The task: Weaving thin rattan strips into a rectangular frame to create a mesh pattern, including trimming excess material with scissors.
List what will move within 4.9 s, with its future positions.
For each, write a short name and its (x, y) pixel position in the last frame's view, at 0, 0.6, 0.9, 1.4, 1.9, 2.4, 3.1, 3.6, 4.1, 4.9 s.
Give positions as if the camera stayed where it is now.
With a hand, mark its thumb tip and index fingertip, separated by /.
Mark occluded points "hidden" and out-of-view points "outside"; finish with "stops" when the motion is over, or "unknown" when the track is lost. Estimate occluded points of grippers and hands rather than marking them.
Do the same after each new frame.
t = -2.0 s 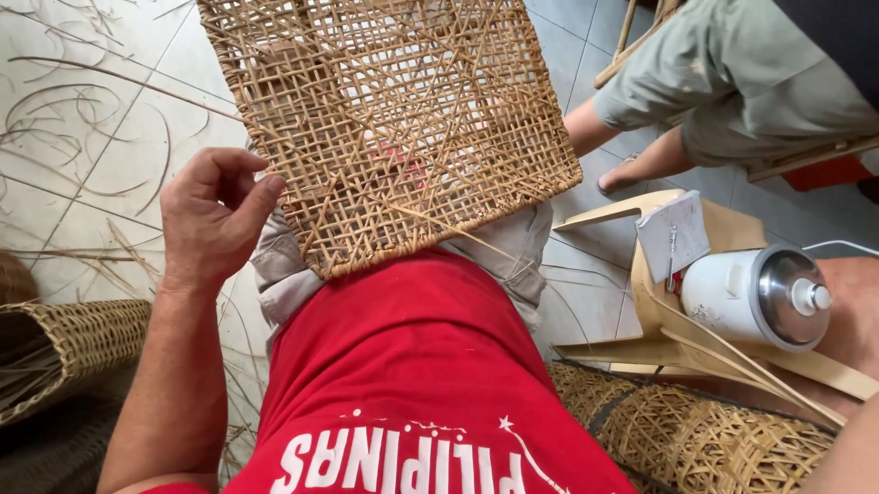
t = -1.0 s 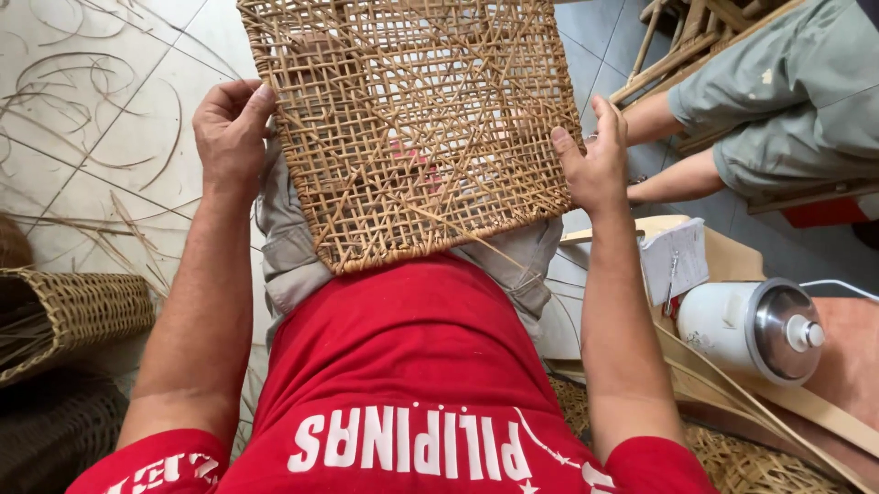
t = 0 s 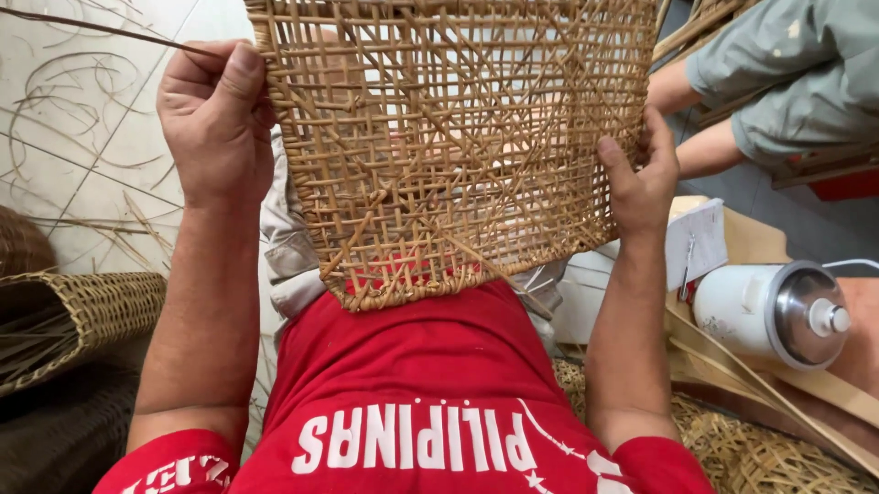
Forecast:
woven rattan mesh frame: (446, 123) (439, 125) (438, 120) (428, 112) (437, 118) (421, 140) (428, 137) (426, 131) (420, 132) (416, 142)
thin brown rattan strip: (110, 30) (140, 71) (137, 72) (128, 68) (147, 81) (166, 99) (193, 98) (182, 95) (208, 89) (228, 89)
left hand: (242, 58)/(240, 58) (241, 90)/(237, 91) (241, 87)/(237, 90) (244, 87)/(237, 88) (250, 81)/(246, 85) (259, 97)/(257, 102) (272, 107)/(265, 111) (270, 109)/(266, 110) (268, 105)/(268, 111) (244, 126)/(230, 112)
right hand: (606, 145)/(642, 107) (601, 151)/(631, 112) (605, 146)/(637, 108) (596, 146)/(629, 110) (602, 143)/(635, 110) (569, 131)/(587, 107) (557, 132)/(575, 104) (554, 132)/(570, 104) (548, 129)/(566, 101) (543, 121)/(560, 101)

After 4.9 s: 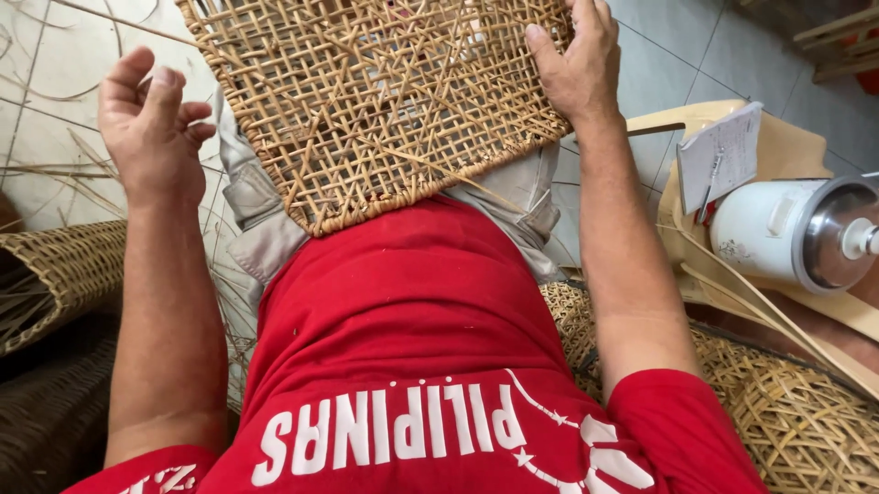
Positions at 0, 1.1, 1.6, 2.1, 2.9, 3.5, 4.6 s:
woven rattan mesh frame: (385, 71) (379, 53) (383, 57) (383, 61) (391, 79) (396, 87) (392, 87)
thin light rattan strip: (460, 178) (428, 178) (427, 179) (430, 182) (445, 180) (434, 164) (569, 198)
thin brown rattan strip: (130, 23) (114, 44) (72, 56) (146, 32) (169, 41) stops
left hand: (163, 73)/(143, 54) (200, 46)/(202, 55) (198, 48)/(205, 63) (198, 49)/(194, 60) (337, 145)/(333, 128) (355, 146)/(352, 132) (417, 178)/(417, 155)
right hand: (537, 32)/(558, 2) (442, 200)/(441, 184) (440, 201)/(441, 183) (441, 202)/(440, 184) (474, 210)/(470, 178) (492, 182)/(489, 173) (801, 272)/(812, 253)

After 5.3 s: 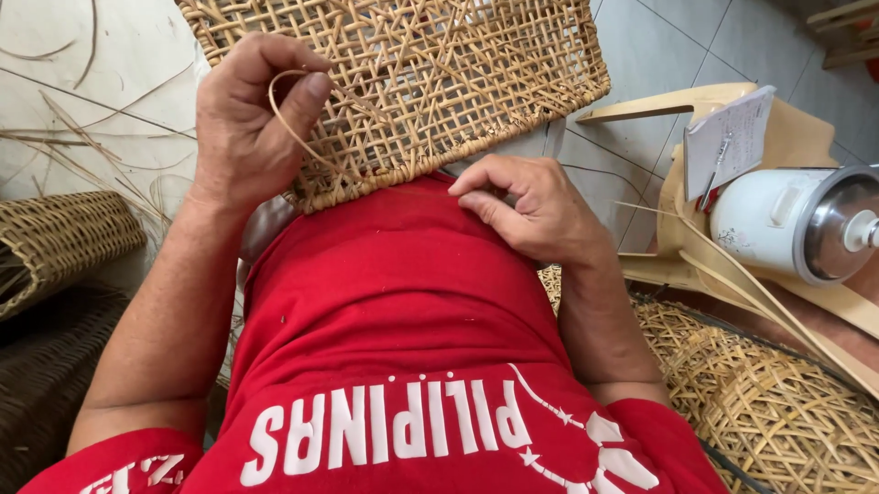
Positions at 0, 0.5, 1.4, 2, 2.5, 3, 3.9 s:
thin light rattan strip: (277, 110) (415, 111) (469, 128) (433, 146) (490, 127) (438, 66) (304, 122)
left hand: (327, 84)/(323, 74) (353, 94)/(351, 81) (373, 116)/(361, 97) (431, 206)/(427, 185) (407, 195)/(408, 184) (379, 178)/(363, 136) (384, 131)/(369, 134)
right hand: (473, 203)/(460, 198) (496, 168)/(498, 154) (472, 138)/(473, 126) (438, 153)/(439, 137) (427, 157)/(426, 140) (393, 132)/(384, 123) (428, 167)/(421, 147)

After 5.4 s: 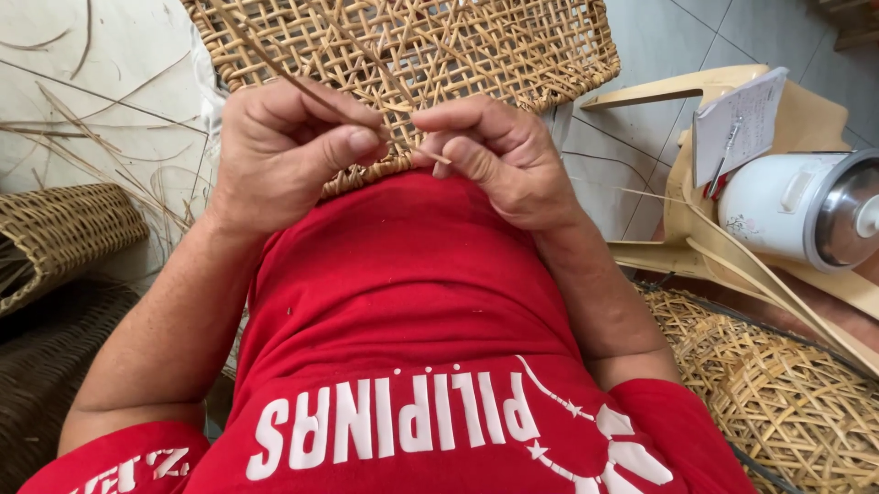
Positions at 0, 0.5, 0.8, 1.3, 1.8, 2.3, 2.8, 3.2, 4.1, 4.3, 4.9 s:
thin light rattan strip: (309, 93) (416, 52) (396, 53) (338, 65) (322, 115) (376, 152) (300, 70) (292, 67) (417, 145) (408, 130) (373, 54)
left hand: (367, 144)/(368, 119) (404, 66)/(409, 38) (402, 76)/(403, 52) (399, 122)/(390, 100) (368, 134)/(373, 127) (385, 135)/(393, 125) (369, 117)/(367, 107) (367, 117)/(363, 105) (384, 129)/(399, 116) (389, 120)/(389, 118) (370, 90)/(369, 82)
right hand: (449, 150)/(427, 118) (506, 131)/(458, 91) (479, 135)/(465, 116) (449, 161)/(441, 137) (485, 147)/(476, 99) (489, 147)/(484, 118) (440, 150)/(435, 129) (423, 153)/(425, 133) (422, 153)/(426, 134) (423, 155)/(426, 134) (438, 156)/(433, 133)

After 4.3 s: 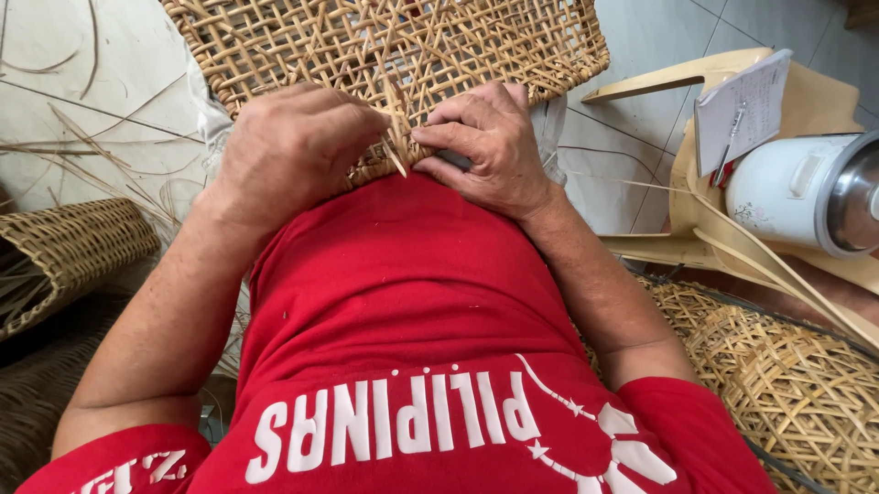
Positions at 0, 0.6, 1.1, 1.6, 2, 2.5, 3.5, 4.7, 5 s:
woven rattan mesh frame: (393, 52) (390, 63) (386, 67) (387, 66) (376, 60) (382, 54) (385, 41) (381, 61) (377, 68)
thin light rattan strip: (396, 134) (357, 61) (362, 71) (360, 68) (372, 103) (373, 106) (323, 46) (325, 72) (336, 85)
red-handled scissors: (721, 176) (721, 176) (721, 176) (721, 176) (721, 176) hidden hidden (727, 195) (746, 199)
left hand: (375, 126)/(376, 124) (357, 97)/(355, 89) (358, 108)/(354, 97) (357, 110)/(357, 96) (351, 98)/(350, 87) (348, 101)/(347, 95) (349, 109)/(346, 101) (346, 111)/(343, 97) (346, 117)/(347, 107)
right hand: (415, 159)/(416, 137) (428, 159)/(422, 137) (404, 133)/(411, 130) (407, 126)/(410, 124) (575, 120)/(573, 107) (702, 142)/(736, 119) (706, 165)/(722, 172) (735, 186)/(731, 194) (774, 203)/(752, 197)

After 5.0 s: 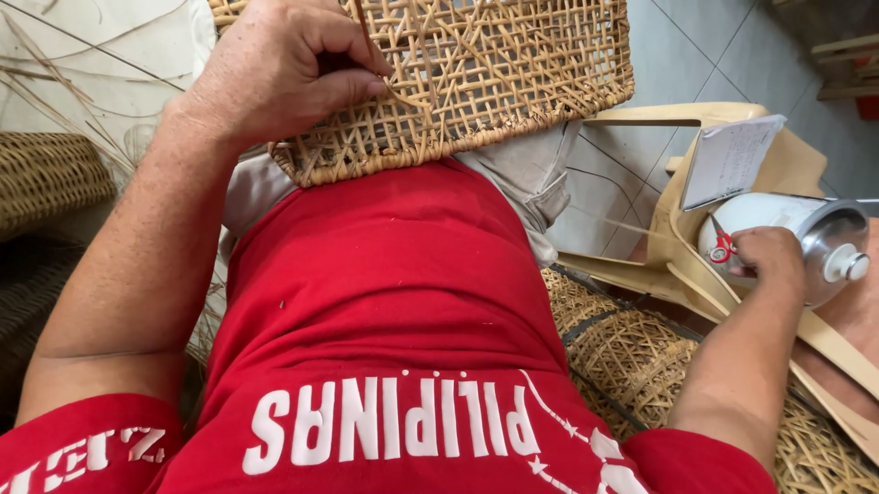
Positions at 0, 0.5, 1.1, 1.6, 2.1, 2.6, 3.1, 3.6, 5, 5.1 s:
woven rattan mesh frame: (423, 44) (357, 51) (437, 46) (431, 47) (425, 49) (428, 43) stops
thin light rattan strip: (371, 52) (290, 46) (375, 40) (394, 45) (401, 42) (401, 36) (389, 33) (385, 39) (396, 39) (397, 38)
red-handled scissors: (722, 242) (740, 187) (611, 231) (494, 246) (508, 144) (479, 126) (467, 123) (457, 124) (485, 110) (486, 111)
left hand: (374, 89)/(378, 78) (319, 77)/(321, 60) (388, 83)/(384, 71) (388, 83)/(387, 69) (392, 82)/(393, 70) (396, 72)/(398, 61) (391, 75)/(388, 69) (390, 84)/(389, 79) stops
right hand: (747, 250)/(728, 241) (754, 202)/(748, 196) (631, 224)/(632, 162) (541, 268)/(490, 232) (508, 165)/(497, 127) (489, 136)/(494, 118) (491, 122)/(501, 122) (486, 124)/(495, 121) (490, 137)/(471, 106) (491, 136)/(472, 105)

